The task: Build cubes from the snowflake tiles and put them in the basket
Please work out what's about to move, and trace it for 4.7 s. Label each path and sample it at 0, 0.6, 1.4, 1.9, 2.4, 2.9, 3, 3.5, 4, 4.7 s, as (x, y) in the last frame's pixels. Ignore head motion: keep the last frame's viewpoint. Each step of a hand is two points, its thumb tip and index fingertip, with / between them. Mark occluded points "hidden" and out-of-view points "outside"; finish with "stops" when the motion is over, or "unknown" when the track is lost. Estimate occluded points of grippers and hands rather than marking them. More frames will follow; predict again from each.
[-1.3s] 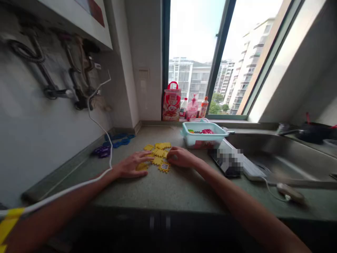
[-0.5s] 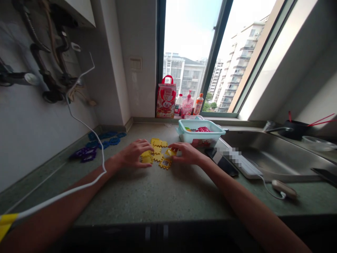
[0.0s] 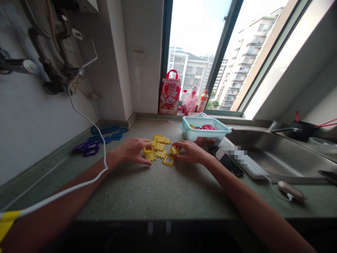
stack of yellow snowflake tiles: (173, 151) (176, 151) (176, 151) (164, 154) (174, 148) (177, 150) (177, 149) (177, 147) (177, 149) (165, 163)
yellow snowflake window tile: (168, 161) (168, 161) (168, 161) (160, 156) (175, 155) (174, 157) (174, 157) hidden hidden hidden
yellow snowflake tile: (150, 155) (151, 154) (150, 163) (150, 163) (150, 163) (150, 163) (150, 163) (168, 167) (167, 164) hidden
yellow snowflake tile: hidden hidden (148, 144) (145, 143) (144, 143) (138, 143) stops
left hand: (150, 165)/(149, 153) (148, 152)/(150, 153) (148, 153)/(145, 149) (143, 147)/(138, 151) (142, 145)/(145, 142) (137, 139)/(137, 139) (141, 138)/(141, 138) (172, 176)/(168, 166) (170, 160)/(170, 153) (141, 146)/(140, 143)
right hand: (176, 155)/(172, 146) (179, 148)/(175, 145) (176, 153)/(173, 150) (160, 158)/(163, 153) (175, 147)/(173, 141) (180, 148)/(178, 144) (180, 148)/(179, 143) (178, 150)/(176, 143) (177, 153)/(175, 148) (169, 168)/(163, 160)

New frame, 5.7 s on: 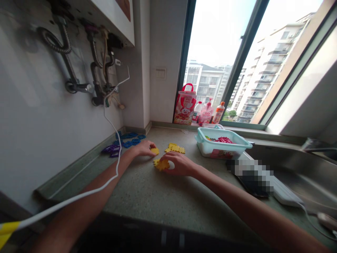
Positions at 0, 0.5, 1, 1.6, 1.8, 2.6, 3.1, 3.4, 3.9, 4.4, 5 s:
stack of yellow snowflake tiles: (163, 164) (165, 170) (174, 172) stops
yellow snowflake tile: (155, 150) (153, 151) (170, 161) hidden hidden hidden hidden hidden hidden hidden hidden
left hand: (154, 156)/(156, 151) (154, 155)/(154, 150) (168, 167)/(171, 159) (174, 175)/(174, 165) (173, 158)/(175, 154) (167, 162)/(167, 155) (166, 156)/(167, 149) (173, 170)/(175, 159) (167, 152)/(170, 148) (166, 152)/(165, 146) (169, 167)/(174, 154)
right hand: (165, 171)/(160, 163) (168, 176)/(163, 168) (181, 176)/(179, 161) (184, 162)/(182, 156) (186, 158)/(183, 150) (184, 160)/(184, 153) (177, 169)/(177, 162) (179, 158)/(178, 148) (181, 156)/(181, 152) (179, 166)/(176, 160) (173, 148)/(176, 139)

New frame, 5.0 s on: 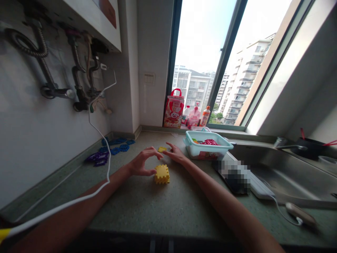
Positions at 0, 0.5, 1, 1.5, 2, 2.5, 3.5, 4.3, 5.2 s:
left hand: (157, 173)/(162, 159) (153, 164)/(158, 157) (158, 187)/(162, 162) (160, 183)/(159, 166) (160, 182)/(161, 164) (155, 184)/(156, 168) (153, 184)/(149, 172) (151, 182)/(148, 171) (146, 165)/(141, 163)
right hand: (162, 152)/(165, 143) (179, 159)/(177, 151) (180, 165)/(181, 160) (180, 169)/(178, 165) (180, 170)/(178, 164) (166, 179)/(164, 164) (175, 164)/(172, 157) (161, 185)/(150, 163) (163, 187)/(154, 176)

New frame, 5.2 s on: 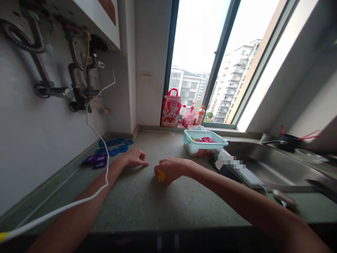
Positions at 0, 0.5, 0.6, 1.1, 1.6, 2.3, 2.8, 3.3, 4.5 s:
stack of yellow snowflake tiles: (161, 176) (191, 138) (201, 130) (196, 135) (200, 138) stops
stack of purple snowflake tiles: (95, 161) (95, 161) (95, 161) (95, 161) (95, 161) (95, 161) (99, 161) (102, 161) (162, 166)
left hand: (147, 165)/(141, 163) (148, 160)/(142, 161) (148, 159)/(142, 161) (147, 158)/(142, 160) (147, 158)/(142, 160) (148, 159)/(144, 161) (120, 157)/(111, 148) (108, 163)/(103, 158) (158, 175)/(162, 155)
right hand: (166, 185)/(156, 175) (193, 146)/(187, 137) (202, 138)/(197, 130) (198, 142)/(195, 137) (197, 140)/(193, 133) (180, 144)/(177, 141) (170, 169)/(165, 163) (170, 169)/(166, 166) (172, 169)/(169, 158)

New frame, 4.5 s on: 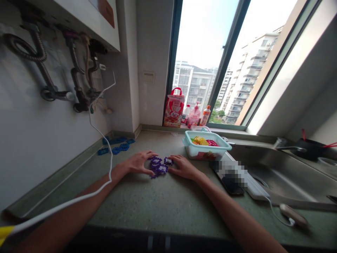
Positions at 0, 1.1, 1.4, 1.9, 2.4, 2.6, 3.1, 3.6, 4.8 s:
stack of purple snowflake tiles: (160, 167) (158, 168) (171, 172) (168, 174) (167, 174) stops
purple snowflake tile: (168, 161) (177, 164) (182, 160) (175, 165) (176, 170) (175, 169) hidden hidden hidden
left hand: (154, 176)/(160, 157) (149, 158)/(150, 152) (167, 175)/(167, 171) (161, 177)/(167, 173) (159, 176)/(162, 170) (153, 175)/(158, 162) (146, 177)/(152, 168) (152, 172)/(156, 163) (150, 165)/(156, 154)
right hand: (169, 170)/(167, 159) (179, 170)/(172, 154) (187, 164)/(178, 149) (179, 170)/(171, 155) (177, 174)/(166, 159) (178, 174)/(170, 160) (167, 179)/(166, 171) (165, 174)/(163, 162) (169, 178)/(165, 170)

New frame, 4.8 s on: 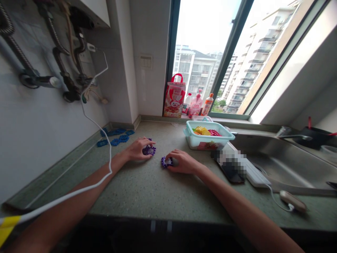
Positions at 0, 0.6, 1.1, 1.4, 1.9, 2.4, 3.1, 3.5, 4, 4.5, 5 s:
purple snowflake tile: (148, 140) (148, 140) (148, 140) (148, 140) (148, 140) (148, 140) (147, 142) (146, 143) (166, 146) (167, 152) hidden
left hand: (151, 155)/(156, 144) (163, 163)/(165, 150) (144, 154)/(143, 147) (145, 151)/(145, 142) (163, 166)/(163, 149) (149, 155)/(151, 147) (156, 155)/(157, 139) (149, 147)/(148, 141) (166, 154)/(166, 139) (164, 169)/(166, 145) (161, 170)/(156, 162)
right hand: (169, 168)/(166, 160) (168, 163)/(166, 155) (170, 167)/(167, 160) (169, 161)/(165, 152) (168, 162)/(164, 153) (169, 164)/(166, 158) (169, 163)/(167, 154) (169, 165)/(167, 158) (167, 156)/(166, 145) (168, 160)/(165, 151) (172, 163)/(173, 159)

